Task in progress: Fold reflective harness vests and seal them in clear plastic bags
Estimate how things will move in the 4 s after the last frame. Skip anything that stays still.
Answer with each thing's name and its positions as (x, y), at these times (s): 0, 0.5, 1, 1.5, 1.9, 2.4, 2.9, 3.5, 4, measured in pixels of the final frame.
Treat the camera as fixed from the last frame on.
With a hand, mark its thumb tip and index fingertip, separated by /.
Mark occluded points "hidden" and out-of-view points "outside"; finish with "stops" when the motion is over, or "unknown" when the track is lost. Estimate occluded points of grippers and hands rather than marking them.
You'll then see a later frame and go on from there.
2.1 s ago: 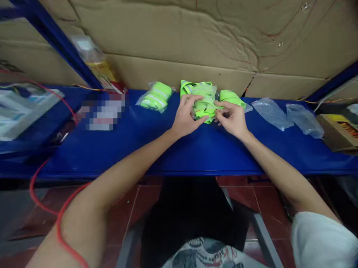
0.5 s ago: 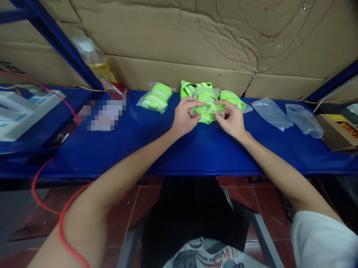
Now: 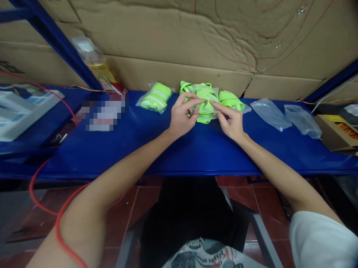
neon reflective vest in clear plastic bag: (206, 103) (210, 99) (215, 104) (219, 106) (208, 121) (203, 127) (203, 124) stops
left hand: (203, 109)/(205, 100) (208, 119)/(194, 86) (210, 120)/(203, 92) (216, 126)/(207, 119) (207, 104)/(194, 115) (205, 107)/(197, 112) (201, 101)/(194, 109) (196, 95)/(193, 104) (196, 93)/(192, 100)
right hand: (216, 111)/(209, 102) (219, 104)/(216, 99) (238, 97)/(219, 94) (237, 94)/(223, 91) (220, 102)/(220, 115) (215, 106)/(213, 109) (216, 104)/(218, 108) (216, 104)/(219, 107) (218, 102)/(221, 105)

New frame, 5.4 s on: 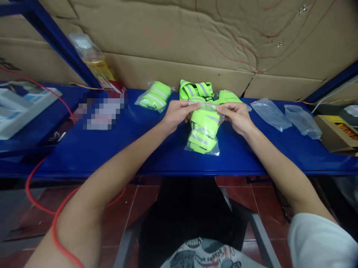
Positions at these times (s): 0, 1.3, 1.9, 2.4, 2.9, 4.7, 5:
neon reflective vest in clear plastic bag: (204, 130) (205, 139) (207, 142) (204, 137) (205, 144) (168, 92) (170, 93)
left hand: (203, 105)/(199, 109) (208, 117)/(203, 117) (210, 120)/(205, 118) (205, 112)/(199, 113) (207, 121)/(201, 122) (165, 90)/(160, 85) (176, 91)/(162, 73)
right hand: (215, 109)/(217, 109) (208, 117)/(211, 116) (206, 122)/(208, 119) (208, 115)/(208, 115) (207, 121)/(207, 122) (219, 100)/(217, 98) (209, 117)/(211, 106)

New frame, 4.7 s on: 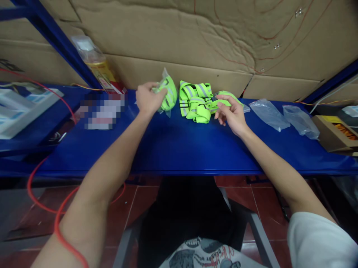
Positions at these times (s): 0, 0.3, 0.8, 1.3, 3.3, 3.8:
neon reflective harness vest with black buckle: (201, 110) (201, 110) (205, 110) (207, 106) (206, 117) (206, 135)
left hand: (165, 91)/(160, 86) (176, 92)/(162, 74) (200, 125)/(204, 102) (200, 114)/(198, 108) (197, 106)/(201, 114) (196, 102)/(200, 111)
right hand: (218, 101)/(216, 99) (209, 117)/(210, 106) (212, 110)/(212, 107) (227, 97)/(220, 94) (208, 129)/(208, 100) (233, 97)/(223, 118)

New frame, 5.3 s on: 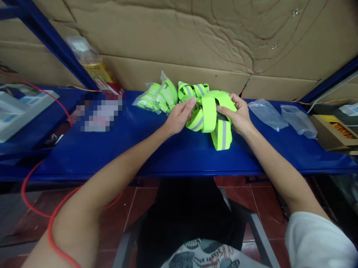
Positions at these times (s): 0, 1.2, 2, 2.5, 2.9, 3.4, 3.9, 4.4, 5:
neon reflective harness vest with black buckle: (213, 115) (228, 132) (212, 152) (214, 149) (201, 145) (205, 141) (218, 140) (206, 142) (199, 131)
left hand: (196, 96)/(199, 109) (212, 127)/(211, 119) (209, 164)/(209, 166) (210, 135)/(215, 117) (193, 124)/(196, 109) (190, 110)/(188, 103) (174, 93)/(180, 90) (182, 99)/(181, 91) (167, 70)/(162, 77)
right hand: (213, 108)/(225, 107) (222, 121)/(220, 115) (220, 116)/(225, 113) (210, 130)/(209, 123) (212, 123)/(212, 114) (222, 118)/(233, 122) (261, 112)/(256, 115) (228, 126)/(230, 122) (234, 116)/(236, 113)

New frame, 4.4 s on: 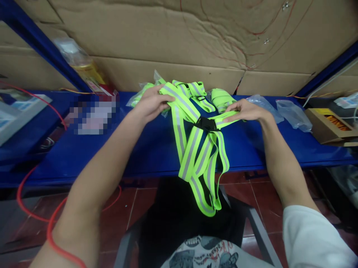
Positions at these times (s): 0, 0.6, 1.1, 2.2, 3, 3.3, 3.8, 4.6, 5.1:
neon reflective harness vest with black buckle: (201, 140) (194, 129) (199, 134) (203, 134) (198, 124) (197, 121) (201, 119) (207, 128) (197, 136)
left hand: (175, 98)/(174, 90) (157, 68)/(154, 76) (172, 84)/(165, 84) (163, 92)/(154, 95) (161, 78)/(145, 78) (157, 73)/(142, 76) (156, 86)/(145, 79) (162, 85)/(152, 83) (187, 88)/(186, 90)
right hand: (223, 123)/(226, 119) (228, 112)/(231, 110) (237, 99)/(243, 101) (228, 104)/(236, 107) (233, 105)/(247, 102) (255, 89)/(259, 95) (247, 95)/(257, 82) (246, 81)/(243, 92) (223, 93)/(211, 88)

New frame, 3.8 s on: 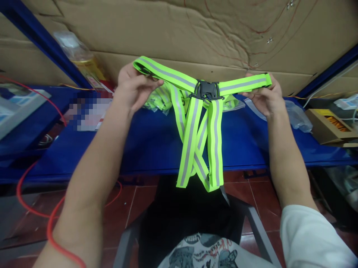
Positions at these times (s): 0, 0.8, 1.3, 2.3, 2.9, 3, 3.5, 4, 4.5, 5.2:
neon reflective harness vest with black buckle: (202, 117) (209, 127) (199, 134) (197, 143) (197, 147) (197, 147) (197, 148) (200, 148) (204, 144) (203, 144)
left hand: (158, 83)/(148, 76) (166, 81)/(155, 80) (191, 86)/(189, 87) (202, 117)/(199, 120) (201, 127)/(195, 122) (200, 126)/(192, 123) (211, 127)/(196, 128) (202, 130)/(188, 126) (201, 122)/(190, 116) (201, 125)/(191, 118)
right hand: (250, 94)/(260, 81) (249, 80)/(246, 91) (226, 91)/(214, 86) (211, 110)/(205, 100) (204, 128)/(201, 121) (204, 130)/(201, 124) (203, 130)/(200, 127) (204, 132)/(202, 125) (201, 122)/(209, 118) (203, 124)/(206, 118)

